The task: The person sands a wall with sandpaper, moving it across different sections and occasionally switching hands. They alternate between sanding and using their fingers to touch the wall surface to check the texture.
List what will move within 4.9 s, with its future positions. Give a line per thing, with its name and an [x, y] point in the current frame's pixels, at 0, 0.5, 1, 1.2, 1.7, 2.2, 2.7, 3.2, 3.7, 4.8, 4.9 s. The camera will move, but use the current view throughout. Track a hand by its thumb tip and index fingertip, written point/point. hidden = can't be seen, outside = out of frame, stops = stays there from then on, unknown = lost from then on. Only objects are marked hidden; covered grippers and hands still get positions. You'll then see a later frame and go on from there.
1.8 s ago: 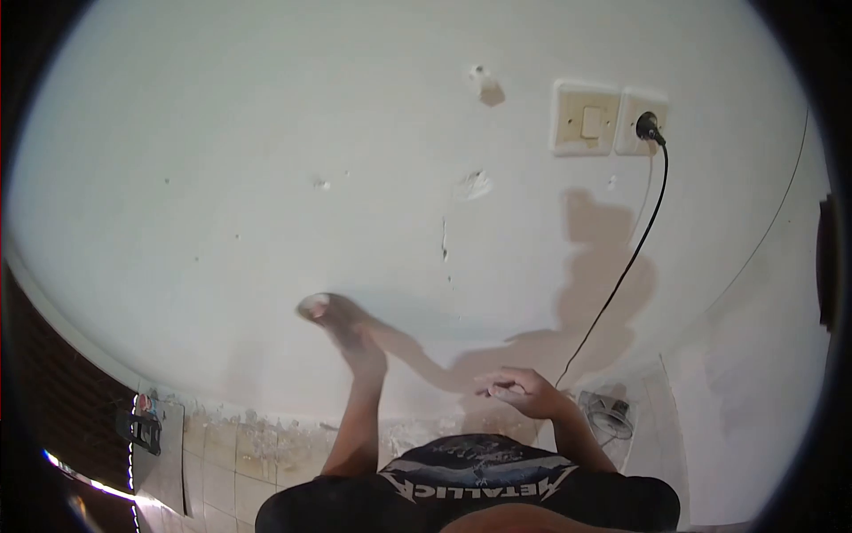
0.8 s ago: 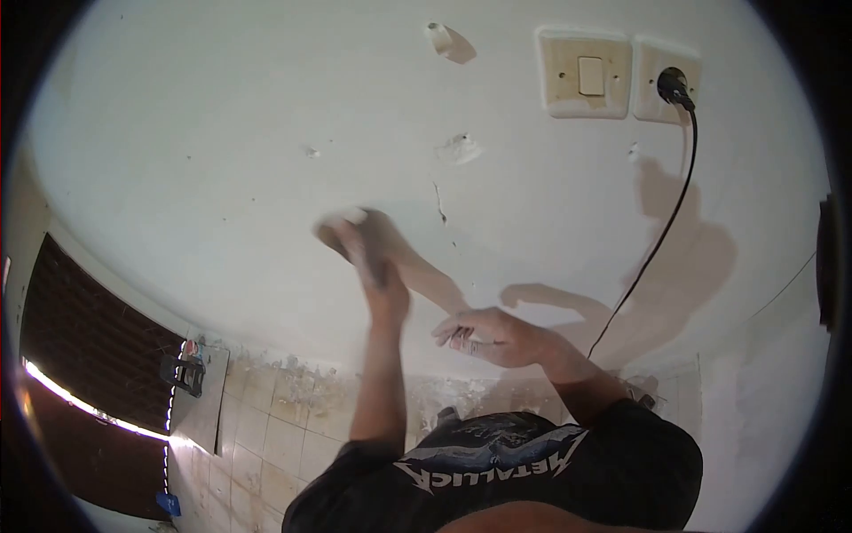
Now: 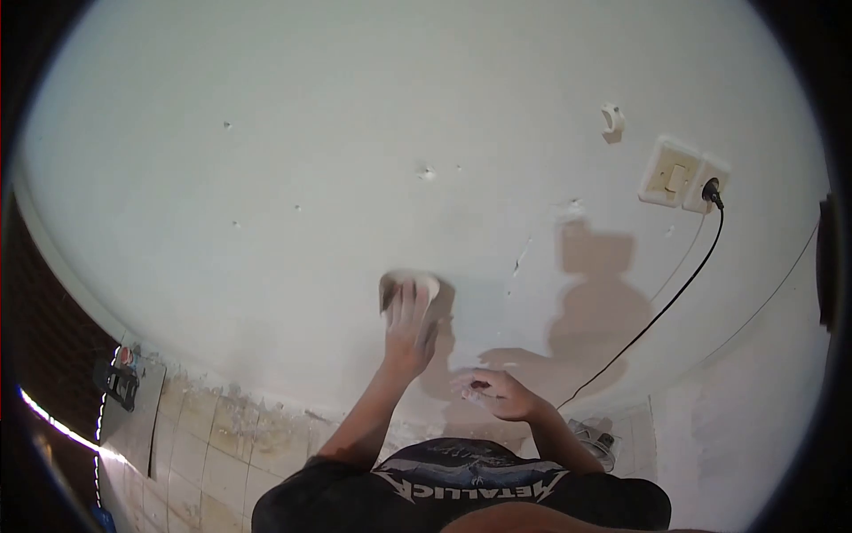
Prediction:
folded sandpaper sheet: [409, 293] [337, 254] [316, 255] [407, 293] [329, 222] [365, 288] [492, 327] [462, 269] [299, 257] [431, 334] [381, 332]
left hand: [429, 319]/[410, 284] [363, 284]/[346, 244] [357, 273]/[326, 247] [430, 321]/[414, 283] [384, 232]/[352, 216] [402, 286]/[358, 267] [498, 344]/[497, 313] [505, 294]/[470, 257] [342, 265]/[299, 246] [430, 353]/[442, 324] [394, 344]/[395, 317]
right hand: [469, 392]/[458, 384] [449, 379]/[443, 372] [466, 396]/[462, 380] [468, 404]/[462, 383] [546, 380]/[555, 357] [577, 388]/[586, 372] [548, 390]/[545, 388] [537, 376]/[533, 373] [515, 387]/[511, 387] [484, 388]/[479, 388] [488, 389]/[483, 389]

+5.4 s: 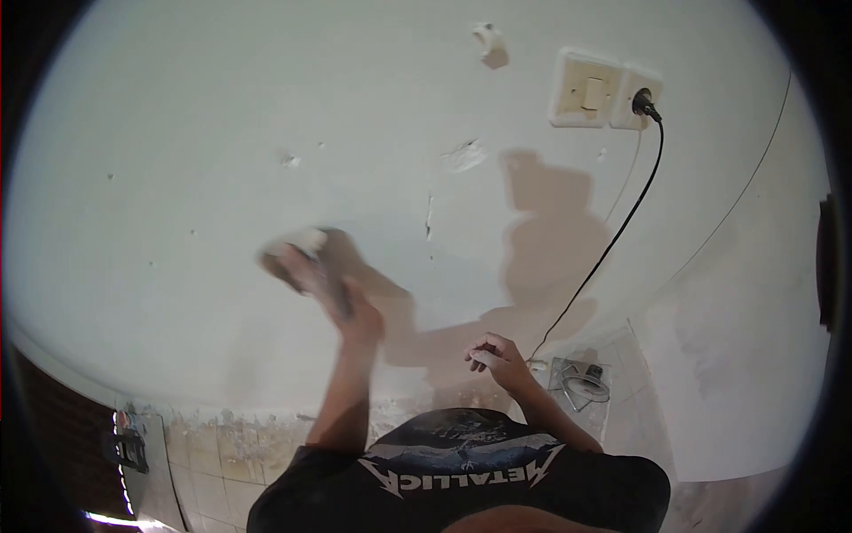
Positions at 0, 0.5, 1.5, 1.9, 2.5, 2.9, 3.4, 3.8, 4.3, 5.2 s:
folded sandpaper sheet: [305, 266] [510, 334] [527, 267] [555, 193] [529, 188] [524, 267] [485, 271] [574, 216] [552, 268] [587, 210]
left hand: [353, 280]/[299, 256] [496, 330]/[500, 319] [477, 351]/[480, 345] [460, 354]/[467, 350] [443, 357]/[451, 353] [454, 369]/[461, 360] [436, 375]/[447, 368] [422, 371]/[434, 366] [421, 362]/[432, 360] [449, 354]/[457, 351]
right hand: [474, 353]/[469, 352] [491, 375]/[479, 340] [507, 282]/[517, 250] [526, 226]/[550, 180] [508, 224]/[522, 172] [506, 281]/[522, 248] [480, 291]/[481, 256] [541, 231]/[567, 193] [528, 272]/[547, 244] [550, 225]/[576, 187]

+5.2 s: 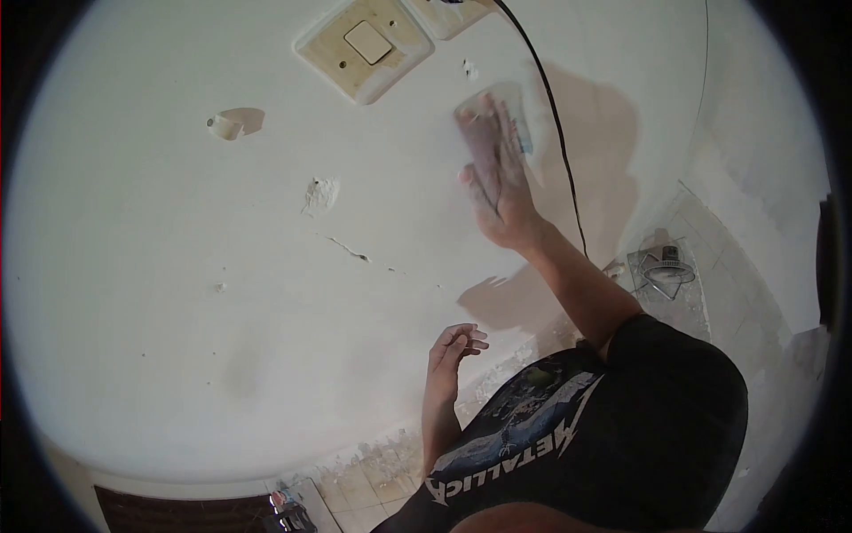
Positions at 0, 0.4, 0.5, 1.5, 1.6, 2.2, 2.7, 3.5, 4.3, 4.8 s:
folded sandpaper sheet: [490, 140] [497, 193] [474, 161] [466, 242] [531, 209] [544, 196] [502, 230] [546, 194] [544, 148] [546, 190]
left hand: [459, 338]/[472, 328] [454, 340]/[467, 330] [452, 339]/[467, 330] [441, 357]/[450, 342] [431, 352]/[442, 341] [477, 330]/[487, 322] [489, 316]/[498, 307] [481, 325]/[494, 323] [445, 352]/[460, 349] [456, 337]/[470, 334]
right hand: [461, 180]/[456, 127] [482, 214]/[478, 173] [456, 192]/[447, 148] [466, 258]/[455, 226] [517, 218]/[524, 184] [528, 214]/[533, 179] [498, 261]/[478, 234] [527, 214]/[528, 181] [526, 166]/[538, 133] [524, 203]/[537, 173]

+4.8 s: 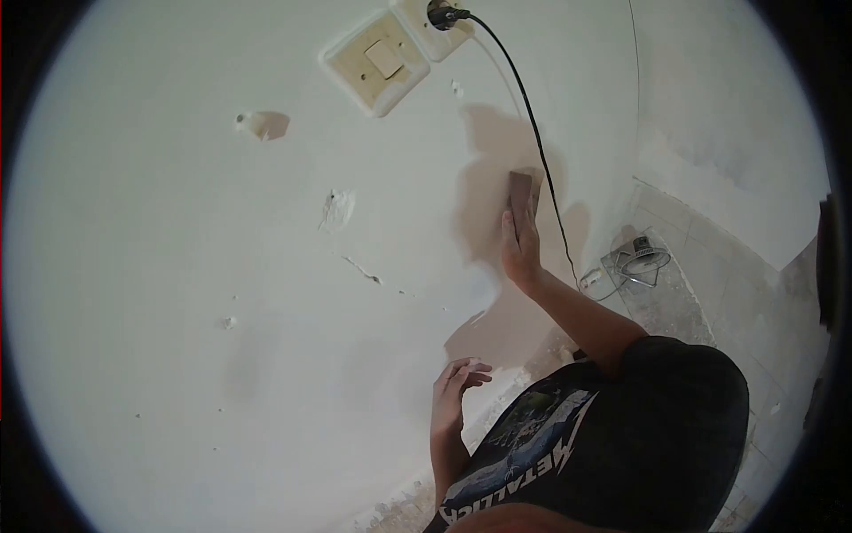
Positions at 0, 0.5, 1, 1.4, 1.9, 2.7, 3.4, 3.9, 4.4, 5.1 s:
folded sandpaper sheet: [522, 203] [428, 381] [447, 432] [265, 485] [257, 493] [252, 490] [258, 485] [250, 501] [250, 514] [245, 511]
left hand: [464, 365]/[477, 360] [413, 405]/[372, 384] [455, 440]/[452, 423] [279, 476]/[275, 471] [266, 481]/[264, 475] [257, 481]/[248, 484] [268, 484]/[269, 477] [257, 496]/[249, 497] [257, 504]/[242, 508] [251, 502]/[258, 498]
right hand: [504, 220]/[511, 189] [460, 378]/[421, 379] [445, 427]/[421, 431] [418, 443]/[403, 444] [392, 469]/[385, 464] [368, 465]/[357, 467] [312, 500]/[311, 502] [322, 509]/[321, 510] [326, 496]/[325, 495] [316, 514]/[314, 507]

